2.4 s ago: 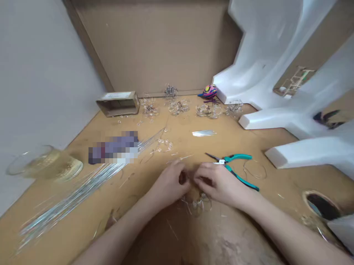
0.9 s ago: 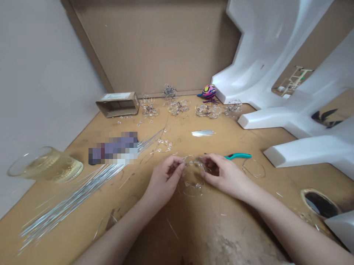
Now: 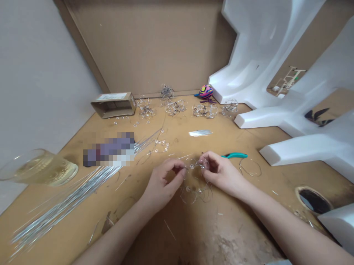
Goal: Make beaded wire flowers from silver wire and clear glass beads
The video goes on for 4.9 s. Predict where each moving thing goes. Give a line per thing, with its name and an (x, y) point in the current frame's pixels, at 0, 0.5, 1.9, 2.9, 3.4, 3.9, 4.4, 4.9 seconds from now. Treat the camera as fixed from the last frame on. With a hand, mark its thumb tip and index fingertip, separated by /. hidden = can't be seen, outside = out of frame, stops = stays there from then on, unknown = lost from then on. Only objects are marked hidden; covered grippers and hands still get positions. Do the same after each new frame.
beaded silver wire flower ring: (195, 182) (195, 182) (198, 188) (199, 190) (190, 191) (186, 196) (184, 198) (183, 197)
teal-handled needle-nose pliers: (226, 158) (226, 158) (226, 158) (226, 158) (226, 158) (226, 158) (224, 164) (241, 155)
left hand: (185, 170)/(187, 171) (186, 170)/(188, 174) (188, 174)/(191, 176) (188, 179)/(193, 181) (187, 169)/(192, 176) (183, 167)/(190, 174) (179, 165)/(186, 172) (179, 165)/(185, 172)
right hand: (205, 172)/(201, 166) (205, 173)/(196, 162) (204, 176)/(195, 170) (203, 175)/(202, 172) (201, 176)/(201, 173) (213, 165)/(209, 157) (239, 183)/(222, 155) (252, 164)/(239, 157)

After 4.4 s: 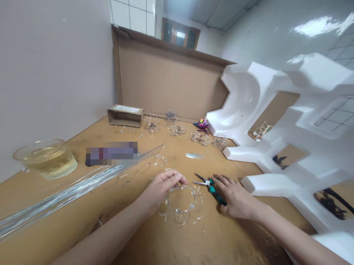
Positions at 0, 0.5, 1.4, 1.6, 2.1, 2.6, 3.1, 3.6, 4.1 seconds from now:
beaded silver wire flower ring: (181, 203) (180, 203) (182, 209) (181, 209) (181, 200) (183, 188) (179, 189) (180, 195) (182, 199)
teal-handled needle-nose pliers: (212, 185) (227, 177) (219, 189) (219, 190) (220, 190) (223, 188) (220, 192) (211, 194) (210, 193)
left hand: (181, 174)/(185, 182) (181, 175)/(184, 183) (184, 180)/(188, 188) (185, 181)/(189, 189) (181, 176)/(184, 176) (175, 167)/(177, 174) (173, 167)/(174, 175) (174, 168)/(174, 176) (175, 171)/(176, 182)
right hand: (224, 205)/(212, 178) (234, 186)/(225, 179) (230, 191)/(226, 190) (234, 193)/(226, 192) (233, 196)/(229, 196) (232, 194)/(229, 193) (230, 198)/(225, 193) (220, 202)/(217, 199) (217, 200)/(215, 197)

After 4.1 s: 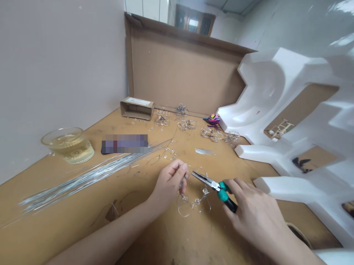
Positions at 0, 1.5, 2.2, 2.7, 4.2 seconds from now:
beaded silver wire flower ring: (194, 194) (201, 192) (199, 192) (200, 192) (202, 193)
teal-handled needle-nose pliers: (222, 191) (230, 190) (228, 192) stops
left hand: (187, 165)/(187, 176) (195, 171)/(196, 180) (194, 172)/(195, 180) (195, 172)/(196, 181) (195, 170)/(198, 180)
right hand: (230, 199)/(228, 195) (233, 195)/(232, 188) (230, 196)/(229, 188) stops

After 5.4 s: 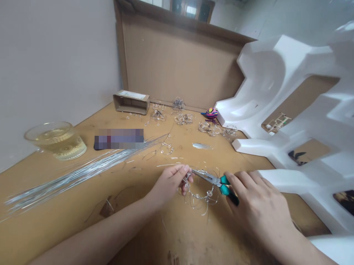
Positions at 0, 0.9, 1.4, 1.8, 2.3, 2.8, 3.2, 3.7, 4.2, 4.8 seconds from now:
beaded silver wire flower ring: (199, 190) (194, 183) (197, 186) (194, 183) (196, 184) (208, 179) (203, 188) (197, 194) (201, 188) (198, 181)
teal-handled needle-nose pliers: (223, 185) (228, 184) (224, 178) (227, 178) (236, 168) stops
left hand: (191, 166)/(193, 176) (187, 164)/(189, 172) (189, 165)/(191, 175) (188, 164)/(190, 173) (193, 168)/(192, 170) (198, 197)/(194, 170) (195, 188)/(197, 181) (187, 192)/(197, 183) (205, 199)/(207, 178) (194, 185)/(192, 177)
right hand: (230, 187)/(228, 182) (234, 192)/(229, 180) (224, 182)/(223, 173) (220, 185)/(217, 167) (204, 185)/(200, 182) (214, 167)/(211, 168) (210, 176)/(206, 174) (204, 182)/(194, 172) (207, 182)/(199, 169) (206, 187)/(205, 164)

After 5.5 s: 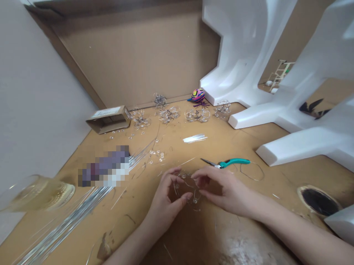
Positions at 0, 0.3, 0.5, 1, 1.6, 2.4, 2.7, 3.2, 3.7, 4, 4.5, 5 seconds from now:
beaded silver wire flower ring: (189, 191) (189, 190) (190, 192) (190, 192) (192, 191) (194, 188) (197, 190) (196, 209) (195, 207) (199, 207) (198, 207) (200, 213)
left hand: (189, 193)/(183, 185) (189, 193)/(182, 185) (190, 195)/(184, 185) (193, 201)/(192, 178) (195, 202)/(190, 179) (180, 184)/(186, 185) (177, 186)/(183, 181) (191, 193)/(193, 190) (188, 192)/(190, 189) (191, 196)/(191, 195) (189, 228)/(192, 190) (193, 208)/(188, 204)
right hand: (205, 190)/(193, 181) (202, 193)/(197, 178) (200, 194)/(196, 183) (200, 188)/(190, 182) (202, 180)/(193, 175) (203, 180)/(193, 171) (202, 181)/(197, 170) (201, 193)/(192, 185) (211, 209)/(193, 181) (208, 196)/(192, 186) (206, 194)/(194, 184) (207, 198)/(194, 196)

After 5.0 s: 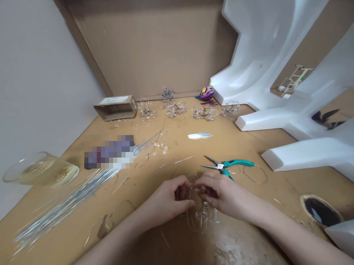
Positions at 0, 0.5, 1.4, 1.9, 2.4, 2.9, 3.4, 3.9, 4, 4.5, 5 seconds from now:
beaded silver wire flower ring: (200, 207) (199, 203) (198, 202) (197, 203) (194, 200) (193, 194) (194, 196) (194, 197) (194, 196) (196, 196) (197, 198)
left hand: (194, 201)/(189, 198) (200, 226)/(194, 194) (196, 212)/(191, 199) (194, 214)/(192, 193) (185, 197)/(192, 191) (189, 193)/(190, 190) (189, 192)/(194, 188) (189, 191)/(191, 195) (189, 191)/(190, 195) (195, 199)/(188, 198) (194, 202)/(187, 200)
right hand: (208, 194)/(196, 190) (207, 190)/(196, 190) (216, 201)/(199, 184) (202, 204)/(190, 184) (201, 208)/(190, 183) (209, 195)/(191, 178) (207, 196)/(189, 178) (206, 194)/(189, 174) (207, 195)/(189, 174) (207, 194)/(191, 177) (206, 193)/(191, 180)

